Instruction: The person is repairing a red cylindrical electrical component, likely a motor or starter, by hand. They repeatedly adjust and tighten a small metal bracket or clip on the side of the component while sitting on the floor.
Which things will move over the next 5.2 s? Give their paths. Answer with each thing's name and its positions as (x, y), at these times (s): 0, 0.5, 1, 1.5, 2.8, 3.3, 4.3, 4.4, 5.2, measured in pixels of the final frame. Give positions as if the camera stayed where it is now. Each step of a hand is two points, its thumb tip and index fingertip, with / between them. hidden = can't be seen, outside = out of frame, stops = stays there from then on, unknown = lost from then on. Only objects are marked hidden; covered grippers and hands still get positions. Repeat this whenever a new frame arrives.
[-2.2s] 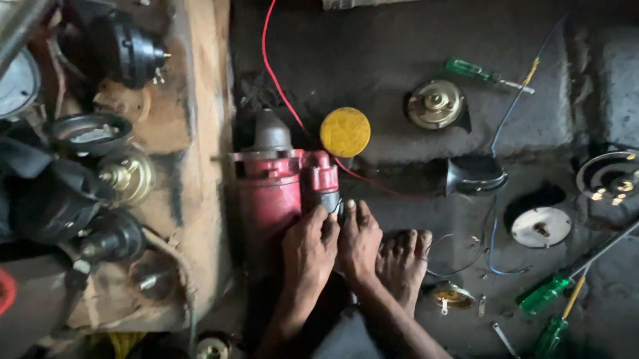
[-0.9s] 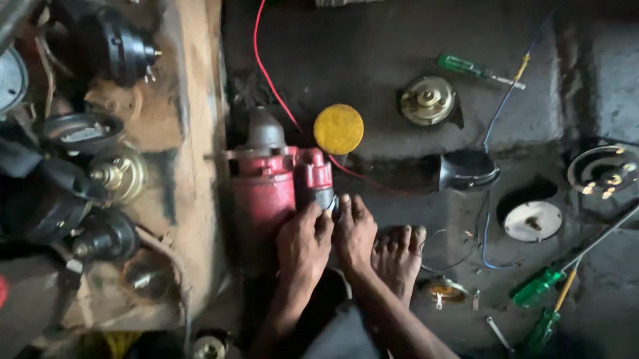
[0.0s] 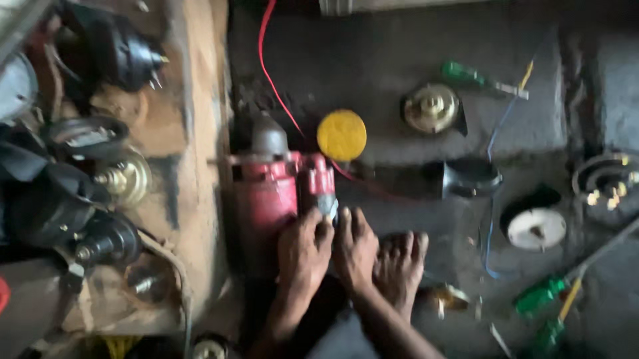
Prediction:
left hand: (329, 219)/(324, 222) (323, 213)/(315, 226) (323, 213)/(312, 218) (323, 213)/(311, 216) (325, 213)/(313, 214) stops
right hand: (346, 199)/(352, 203) (342, 209)/(340, 220) (337, 209)/(341, 219) (336, 205)/(344, 217) (337, 202)/(346, 215) (337, 202)/(345, 214) (338, 201)/(346, 214) (338, 202)/(345, 214) (339, 199)/(346, 208)

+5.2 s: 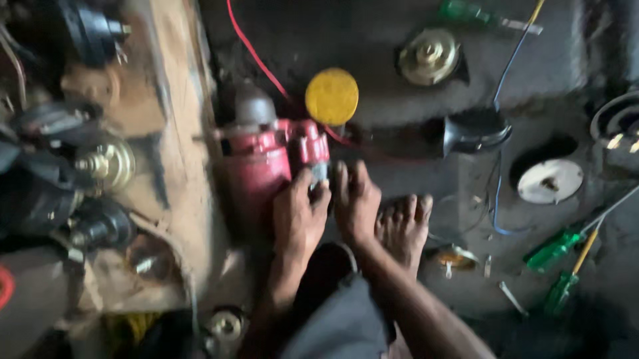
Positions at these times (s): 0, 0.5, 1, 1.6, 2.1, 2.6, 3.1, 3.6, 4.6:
small silver metal clip: (321, 183) (322, 185) hidden hidden hidden hidden hidden (314, 195) (320, 194)
thin grey strip: hidden hidden hidden hidden hidden (361, 208) (375, 223) (382, 223) hidden
left hand: (327, 182)/(316, 183) (326, 181)/(315, 183) (328, 180)/(318, 179) (330, 181)/(318, 180) (327, 181)/(316, 182) (318, 185)/(309, 190) (316, 188)/(309, 197) (325, 201)/(316, 199) (317, 196)/(309, 201)
right hand: (338, 166)/(347, 175) (341, 167)/(348, 179) (341, 170)/(347, 182) (339, 170)/(347, 177) (338, 170)/(343, 182) (368, 212)/(375, 198) (372, 229)/(384, 208) (378, 219)/(388, 215) (336, 182)/(342, 190)

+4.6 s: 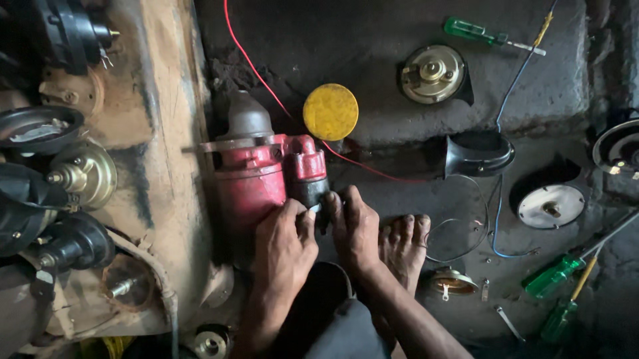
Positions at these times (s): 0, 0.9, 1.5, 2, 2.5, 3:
right hand: (331, 197)/(338, 204) (329, 202)/(338, 215) (329, 202)/(339, 210) (334, 196)/(342, 208) (338, 204)/(349, 215) (337, 197)/(345, 209)

